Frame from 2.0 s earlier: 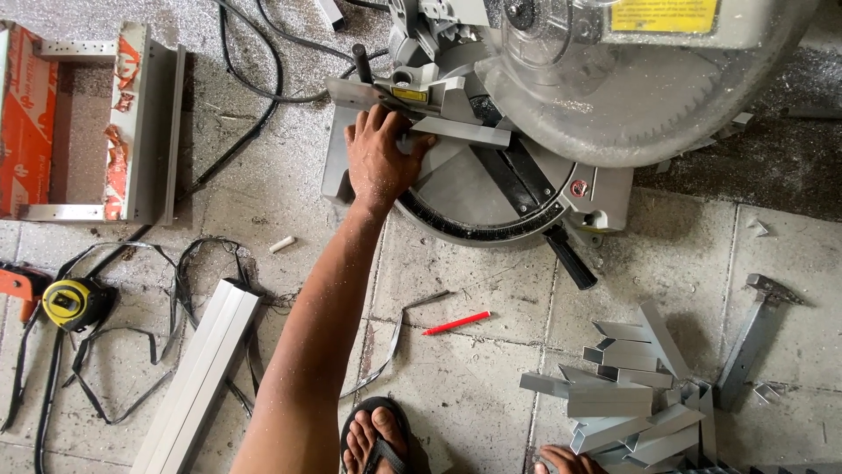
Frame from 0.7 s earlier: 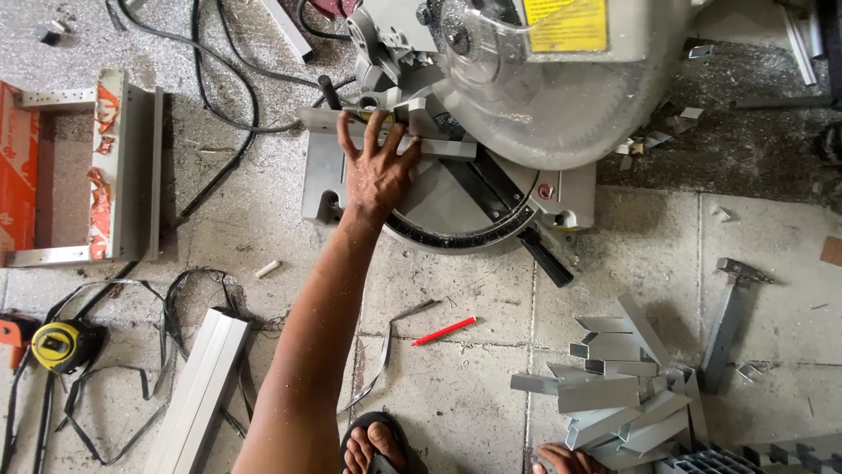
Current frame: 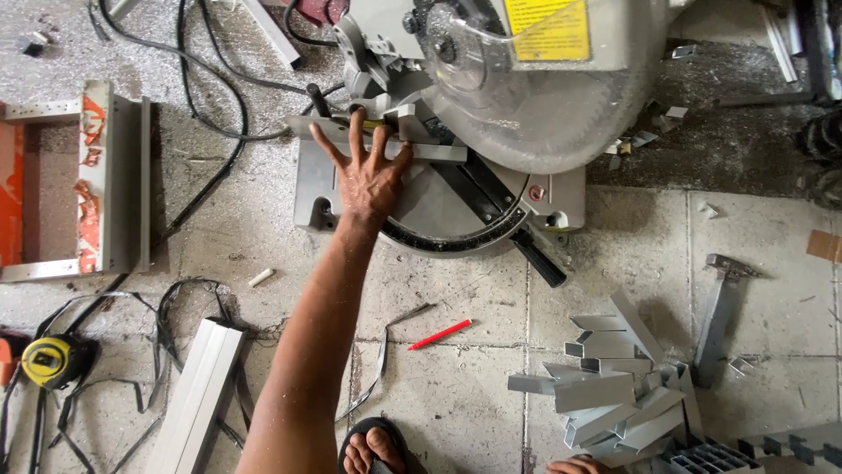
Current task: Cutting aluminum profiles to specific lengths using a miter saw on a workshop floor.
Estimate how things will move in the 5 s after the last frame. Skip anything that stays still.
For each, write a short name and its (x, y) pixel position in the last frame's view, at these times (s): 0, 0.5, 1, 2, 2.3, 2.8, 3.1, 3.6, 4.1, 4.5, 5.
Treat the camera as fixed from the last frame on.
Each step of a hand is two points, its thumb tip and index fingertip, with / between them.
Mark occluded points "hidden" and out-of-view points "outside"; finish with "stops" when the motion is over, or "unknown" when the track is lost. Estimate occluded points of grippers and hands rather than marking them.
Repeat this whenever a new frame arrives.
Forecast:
miter saw with green handle: (539, 72) (539, 72) (543, 37) (519, 95) (514, 104) (512, 103) (517, 103) (519, 105) (518, 109) (519, 111) (518, 116)
left hand: (405, 148)/(409, 151) (417, 156)/(403, 158) (418, 156)/(404, 157) (410, 163)/(412, 148) (409, 163)/(411, 147) (406, 165)/(411, 148) (400, 165)/(411, 150) (393, 170)/(411, 149) (398, 167)/(411, 151) (397, 168)/(410, 153) (404, 170)/(408, 153)

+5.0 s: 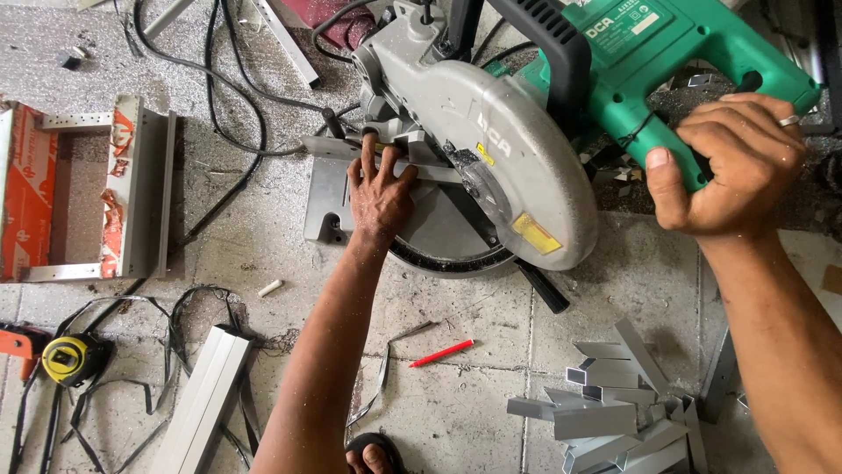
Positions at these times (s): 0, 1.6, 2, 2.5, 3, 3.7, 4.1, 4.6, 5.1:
miter saw with green handle: (510, 163) (516, 92) stops
short aluminum profile: (418, 171) (425, 169) (429, 170) (433, 202) (478, 283) (590, 396) (580, 401) stops
short aluminum profile: (641, 355) (641, 355) (641, 355) (641, 355) (667, 375) (605, 397) (601, 402) stops
small aluminum offcut: hidden (557, 184) (557, 184) (594, 216) hidden hidden hidden hidden hidden
left hand: (410, 192)/(415, 175) (423, 181)/(412, 180) (427, 184)/(416, 179) (427, 217)/(418, 216) (487, 321)/(469, 293) (597, 438)/(581, 316) (592, 436)/(586, 324) (601, 431)/(590, 321) (592, 431)/(582, 329)

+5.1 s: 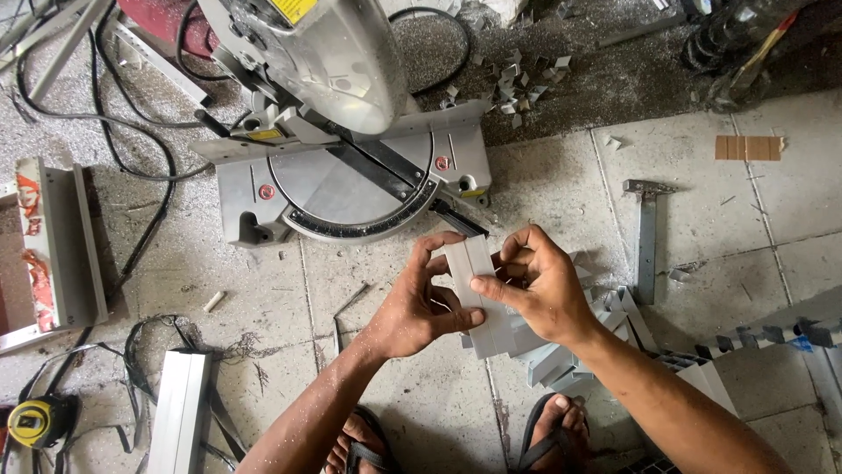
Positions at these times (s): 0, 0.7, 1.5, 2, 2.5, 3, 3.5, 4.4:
short aluminum profile: (468, 299) (505, 301) (556, 297) stops
short aluminum profile: (491, 294) (533, 315) (542, 309) (548, 304) (579, 289) (585, 284) (591, 279) (591, 279)
long aluminum profile: (195, 417) (195, 417) (195, 417) outside (160, 418) (229, 192) (244, 170) (246, 160)
left hand: (480, 317)/(460, 237) (479, 327)/(445, 254) (200, 465)/(157, 456) (208, 464)/(184, 463) (209, 412)/(188, 391) (258, 209)/(288, 181) (264, 165)/(281, 135) (270, 165)/(277, 147)
right hand: (478, 283)/(505, 258) (506, 290)/(516, 271) (329, 431)/(320, 436) (322, 435)/(316, 438) (559, 252)/(563, 255) (572, 310)/(573, 309) (591, 330)/(591, 329) (585, 317)/(584, 315)

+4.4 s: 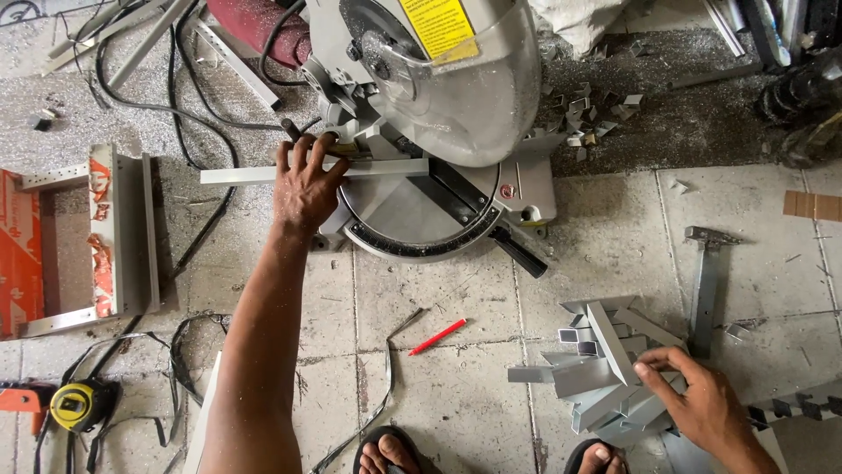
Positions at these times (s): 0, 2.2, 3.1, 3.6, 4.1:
miter saw with green handle: (447, 72) (466, 117) (464, 117) (465, 125) (467, 123)
left hand: (334, 177)/(346, 162) (348, 183)/(349, 150) (359, 181)/(356, 147) (354, 182)/(351, 149) (348, 183)/(348, 149)
right hand: (644, 370)/(640, 366) (561, 60)/(618, 59) (560, 71)/(624, 64) (559, 68)/(605, 64) (557, 62)/(611, 59)

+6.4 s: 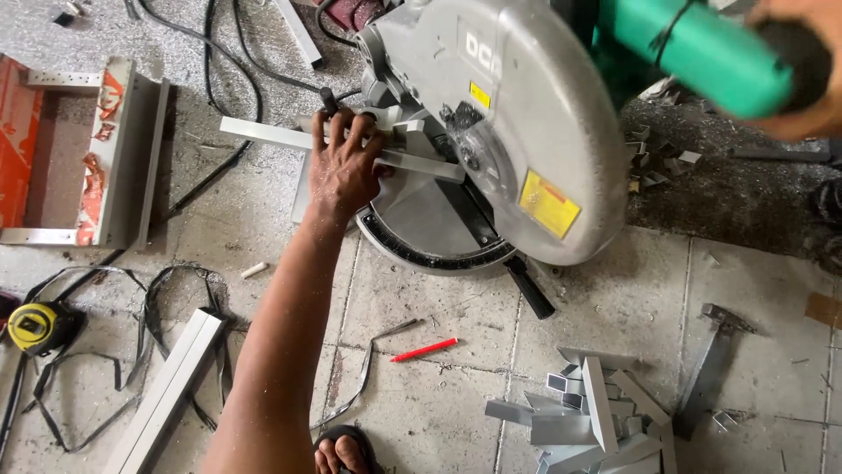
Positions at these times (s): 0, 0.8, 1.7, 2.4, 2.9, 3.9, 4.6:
miter saw with green handle: (526, 125) (509, 144) (508, 145) (509, 152) (511, 155) stops
right hand: (769, 144)/(730, 84) (692, 131)/(719, 97) (680, 130)/(714, 107) (698, 138)/(714, 121) (699, 139)/(709, 128) (687, 150)/(703, 136) (684, 146)/(699, 142)

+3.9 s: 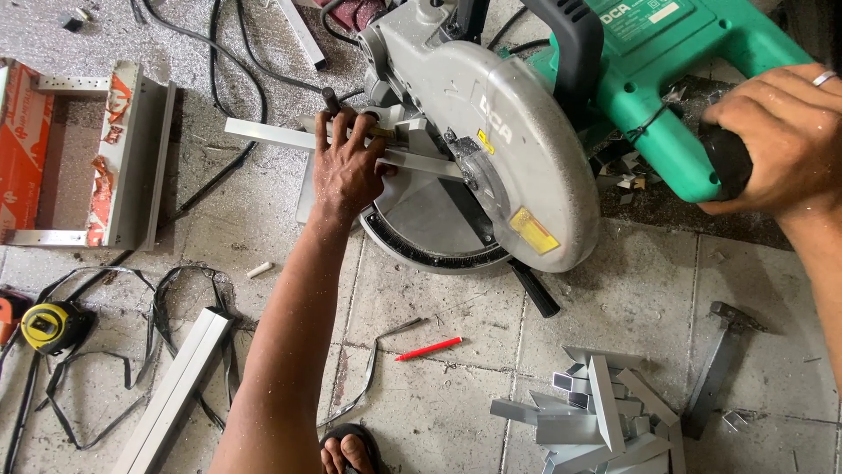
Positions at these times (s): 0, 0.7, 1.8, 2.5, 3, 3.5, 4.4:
miter saw with green handle: (513, 155) (514, 158) (501, 167) (531, 135) (535, 115) (543, 75) (543, 75)
left hand: (389, 170)/(388, 141) (384, 167)/(387, 140) (388, 168)/(386, 141) (386, 169)/(385, 141) (393, 170)/(378, 150) (390, 171)/(396, 135) (374, 182)/(381, 151)
right hand: (694, 145)/(711, 130) (692, 142)/(707, 137) (655, 166)/(686, 152) (682, 55)/(710, 21) unknown

